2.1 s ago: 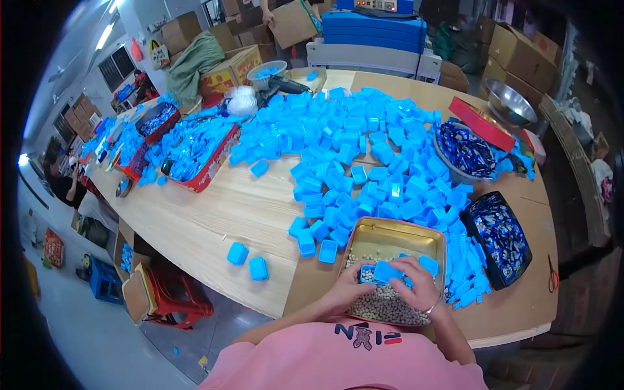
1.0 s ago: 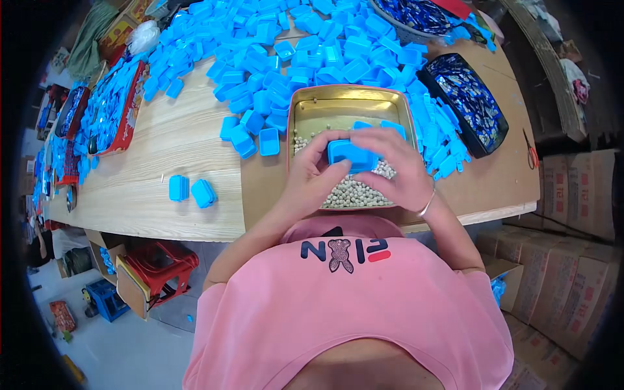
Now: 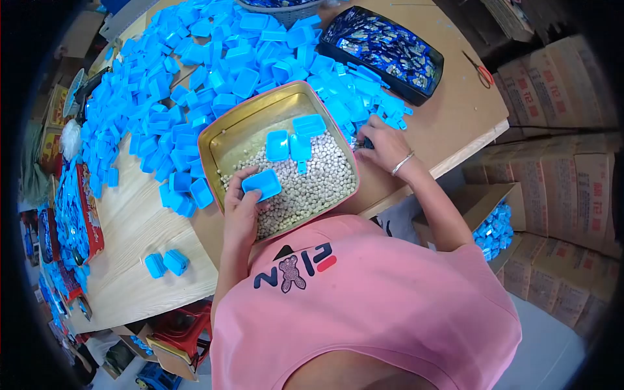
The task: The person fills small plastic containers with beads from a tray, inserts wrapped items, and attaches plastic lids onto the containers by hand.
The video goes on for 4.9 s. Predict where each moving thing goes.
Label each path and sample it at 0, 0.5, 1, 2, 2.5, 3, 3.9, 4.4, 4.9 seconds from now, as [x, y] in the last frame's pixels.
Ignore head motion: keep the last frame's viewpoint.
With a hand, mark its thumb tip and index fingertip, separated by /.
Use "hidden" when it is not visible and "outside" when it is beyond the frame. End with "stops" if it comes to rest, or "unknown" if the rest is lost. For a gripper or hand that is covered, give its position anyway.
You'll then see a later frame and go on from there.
small blue plastic container: [261, 187] [262, 187] [265, 188] [267, 201] [246, 202] [235, 208] [243, 205] [256, 214] [248, 211]
shallow blue plastic insert: [261, 184] [261, 185] [265, 186] [267, 196] [249, 196] [240, 202] [249, 199] hidden hidden
dark blue wrapped packet: hidden hidden [384, 42] [270, 194] [251, 196] [240, 199] [250, 197] hidden hidden
blue plastic lid with tabs: hidden hidden hidden hidden hidden [284, 196] [291, 170] [245, 220] [256, 220]
left hand: [257, 194]/[255, 169] [257, 194]/[256, 171] [260, 195]/[259, 171] [271, 202]/[265, 175] [251, 192]/[248, 178] [242, 202]/[235, 185] [262, 217]/[242, 184] [274, 220]/[255, 188] [260, 226]/[249, 193]
right hand: [363, 145]/[364, 140] [410, 63]/[412, 65] [385, 47]/[386, 48] [296, 156]/[293, 151] [338, 110]/[329, 88] [307, 190]/[290, 175] [298, 186]/[284, 173] [270, 218]/[253, 216] [271, 209]/[259, 185]

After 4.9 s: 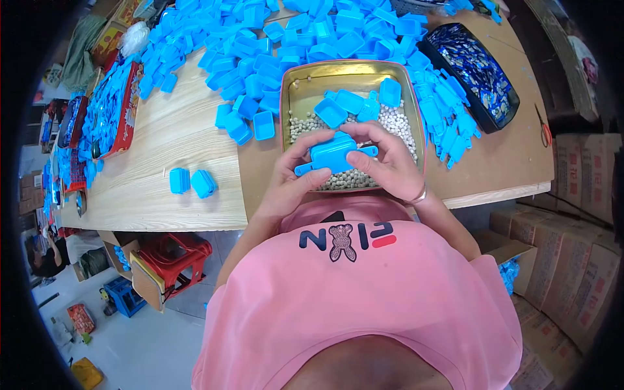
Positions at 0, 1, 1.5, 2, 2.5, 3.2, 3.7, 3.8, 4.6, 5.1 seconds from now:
small blue plastic container: [332, 149] [330, 146] [328, 146] [318, 154] [309, 153] [240, 170] [230, 173] stops
blue plastic lid with tabs: [336, 161] [333, 151] [329, 153] [321, 155] [312, 158] [241, 169] [231, 172] stops
shallow blue plastic insert: [331, 112] [331, 112] [331, 112] [331, 112] [331, 112] [326, 109] [315, 136] [317, 138] [307, 124] [308, 127]
small blue plastic container: hidden hidden hidden hidden hidden hidden hidden hidden [360, 137] [355, 163]
left hand: [329, 171]/[332, 136] [347, 154]/[340, 130] [338, 158]/[333, 132] [323, 171]/[320, 136] [328, 162]/[320, 132] [242, 160]/[239, 157] [321, 144]/[318, 122] [319, 144]/[315, 122] [315, 138]/[300, 114] [314, 140]/[298, 116]
right hand: [348, 159]/[345, 133] [343, 164]/[346, 138] [340, 166]/[348, 137] [325, 176]/[310, 172] [337, 154]/[328, 151] [335, 125]/[333, 109] [362, 147]/[359, 136] [375, 147]/[373, 142] [372, 138]/[370, 132] [365, 165]/[368, 158]

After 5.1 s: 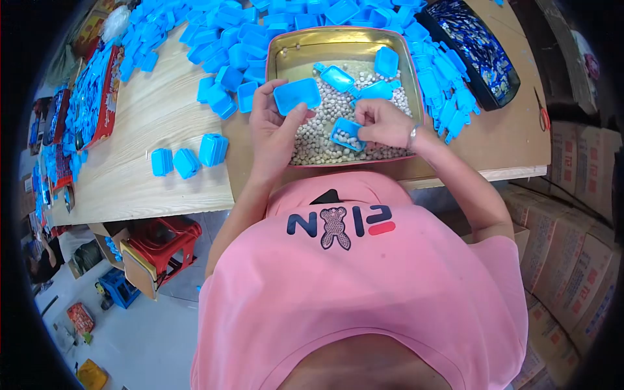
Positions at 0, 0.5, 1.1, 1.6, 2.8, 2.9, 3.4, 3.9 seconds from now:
shallow blue plastic insert: [297, 96] [306, 99] [305, 99] [308, 100] [352, 122] [354, 123] [353, 119] [377, 119]
small blue plastic container: [348, 135] [341, 128] [341, 128] [339, 127] [337, 123] [339, 123] [353, 124] [353, 110]
left hand: [304, 109]/[286, 83] [311, 112]/[296, 85] [310, 111]/[296, 84] [312, 114]/[299, 84] [347, 145]/[347, 108] [351, 144]/[350, 105] [350, 135]/[348, 98] [360, 138]/[360, 94]
right hand: [359, 136]/[362, 129] [389, 130]/[386, 122] [381, 129]/[372, 116] [354, 133]/[349, 111] [361, 142]/[354, 120] [361, 143]/[357, 120] [371, 133]/[375, 106] [391, 112]/[381, 77]

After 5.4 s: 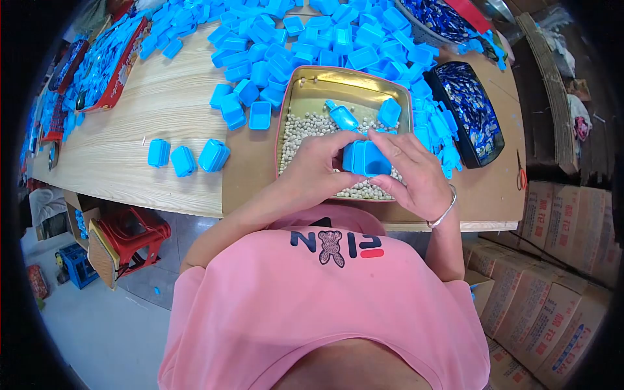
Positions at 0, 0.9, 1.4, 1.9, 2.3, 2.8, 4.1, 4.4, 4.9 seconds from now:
shallow blue plastic insert: [371, 158] [348, 152] [336, 145] [343, 144] [337, 151] [334, 151] hidden hidden hidden
small blue plastic container: [354, 158] [347, 156] [335, 149] [343, 147] [337, 153] [334, 153] [333, 154] [330, 155] [335, 155]
dark blue wrapped packet: hidden hidden [472, 105] [349, 142] [340, 150] [334, 151] hidden hidden hidden
blue plastic lid with tabs: [343, 117] [343, 117] [343, 117] [343, 117] [343, 117] [343, 117] [336, 148] [331, 149] [335, 152]
blue plastic lid with tabs: [377, 138] [377, 138] [377, 138] [371, 139] [367, 139] hidden [386, 126] stops
left hand: [360, 180]/[365, 147] [342, 154]/[351, 140] [333, 144]/[339, 133] [346, 151]/[346, 131] [336, 141]/[340, 131] [331, 134]/[342, 130] [331, 173]/[336, 136] stops
right hand: [374, 179]/[371, 135] [435, 124]/[433, 118] [474, 109]/[476, 106] [367, 151]/[365, 133] [378, 137]/[375, 128] [351, 144]/[348, 135] [358, 161]/[354, 143] [352, 166]/[345, 149] [351, 166]/[351, 141]

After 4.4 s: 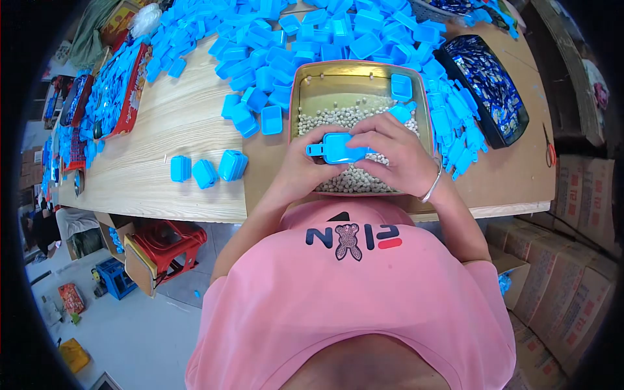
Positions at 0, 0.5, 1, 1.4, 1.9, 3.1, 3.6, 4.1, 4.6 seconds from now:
small blue plastic container: [341, 153] [344, 154] [353, 146] [350, 144] [340, 149] [334, 143] [338, 160] [155, 180] [156, 183]
blue plastic lid with tabs: [341, 147] [345, 150] [355, 162] [351, 158] [341, 153] [336, 144] [341, 162] [156, 178] [156, 181]
left hand: [344, 170]/[345, 133] [342, 175]/[348, 135] [355, 178]/[354, 131] [354, 176]/[347, 131] [356, 165]/[345, 133] [346, 152]/[338, 115] [344, 164]/[342, 132] [142, 171]/[153, 177] unknown
right hand: [364, 162]/[353, 146] [361, 164]/[357, 138] [366, 171]/[362, 127] [361, 173]/[357, 125] [353, 167]/[354, 138] [354, 145]/[345, 138] [353, 165]/[354, 155] [454, 377]/[530, 49] unknown

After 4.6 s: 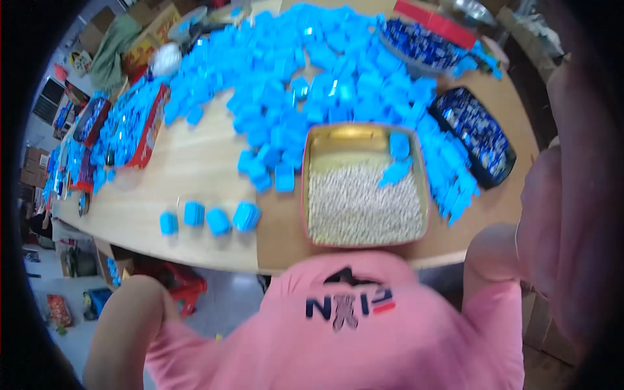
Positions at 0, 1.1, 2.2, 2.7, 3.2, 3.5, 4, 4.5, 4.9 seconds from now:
small blue plastic container: hidden hidden hidden hidden hidden hidden [249, 146] [358, 214] [354, 208]

